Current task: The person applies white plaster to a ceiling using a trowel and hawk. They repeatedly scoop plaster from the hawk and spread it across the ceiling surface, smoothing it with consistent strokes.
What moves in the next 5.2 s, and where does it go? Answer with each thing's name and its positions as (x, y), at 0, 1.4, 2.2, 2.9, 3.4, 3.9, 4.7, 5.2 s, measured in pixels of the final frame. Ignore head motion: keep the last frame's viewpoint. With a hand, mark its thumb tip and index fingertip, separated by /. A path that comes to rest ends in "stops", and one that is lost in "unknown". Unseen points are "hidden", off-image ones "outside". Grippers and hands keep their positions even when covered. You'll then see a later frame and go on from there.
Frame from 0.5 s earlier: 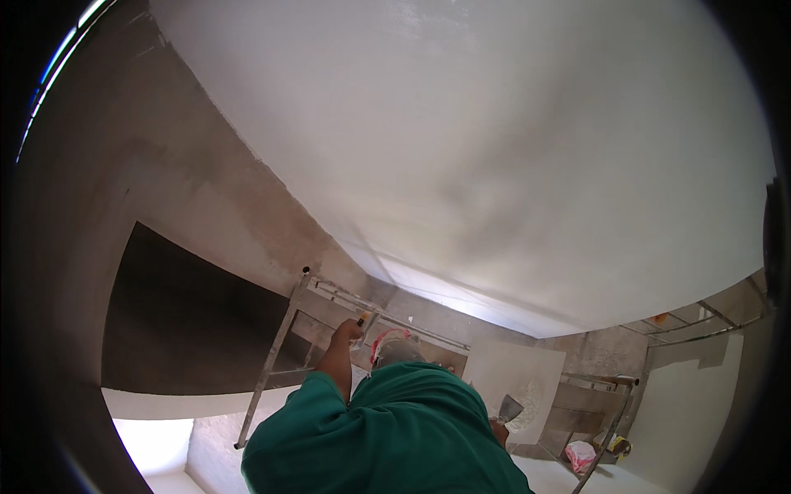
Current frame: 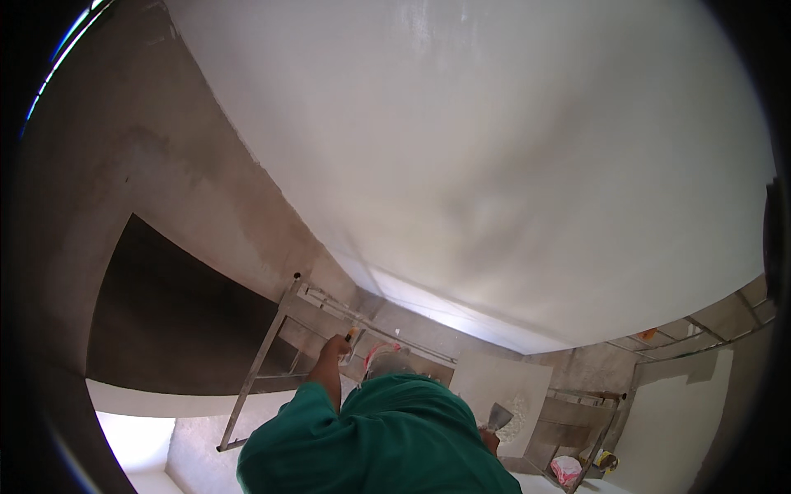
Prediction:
plastering trowel with orange and black handle: (350, 341) (352, 337) (351, 340) (338, 358) (332, 368) (315, 371) (280, 354) (280, 362)
metal putty knife: (498, 419) (492, 418) (483, 418) (492, 410) (495, 401) (491, 391) (424, 361) (413, 339)
left hand: (351, 350)/(347, 349) (351, 347)/(346, 345) (350, 347)/(346, 348) (338, 369)/(333, 367) (333, 377)/(329, 375) (316, 381)/(313, 380) (279, 360)/(278, 363) (281, 368)/(281, 372)
right hand: (478, 426)/(482, 425) (473, 396)/(476, 395) (470, 391)/(472, 391) (471, 400)/(473, 400) (476, 404)/(478, 405) (473, 401)/(475, 402) (421, 383)/(422, 382) (412, 364)/(414, 363)

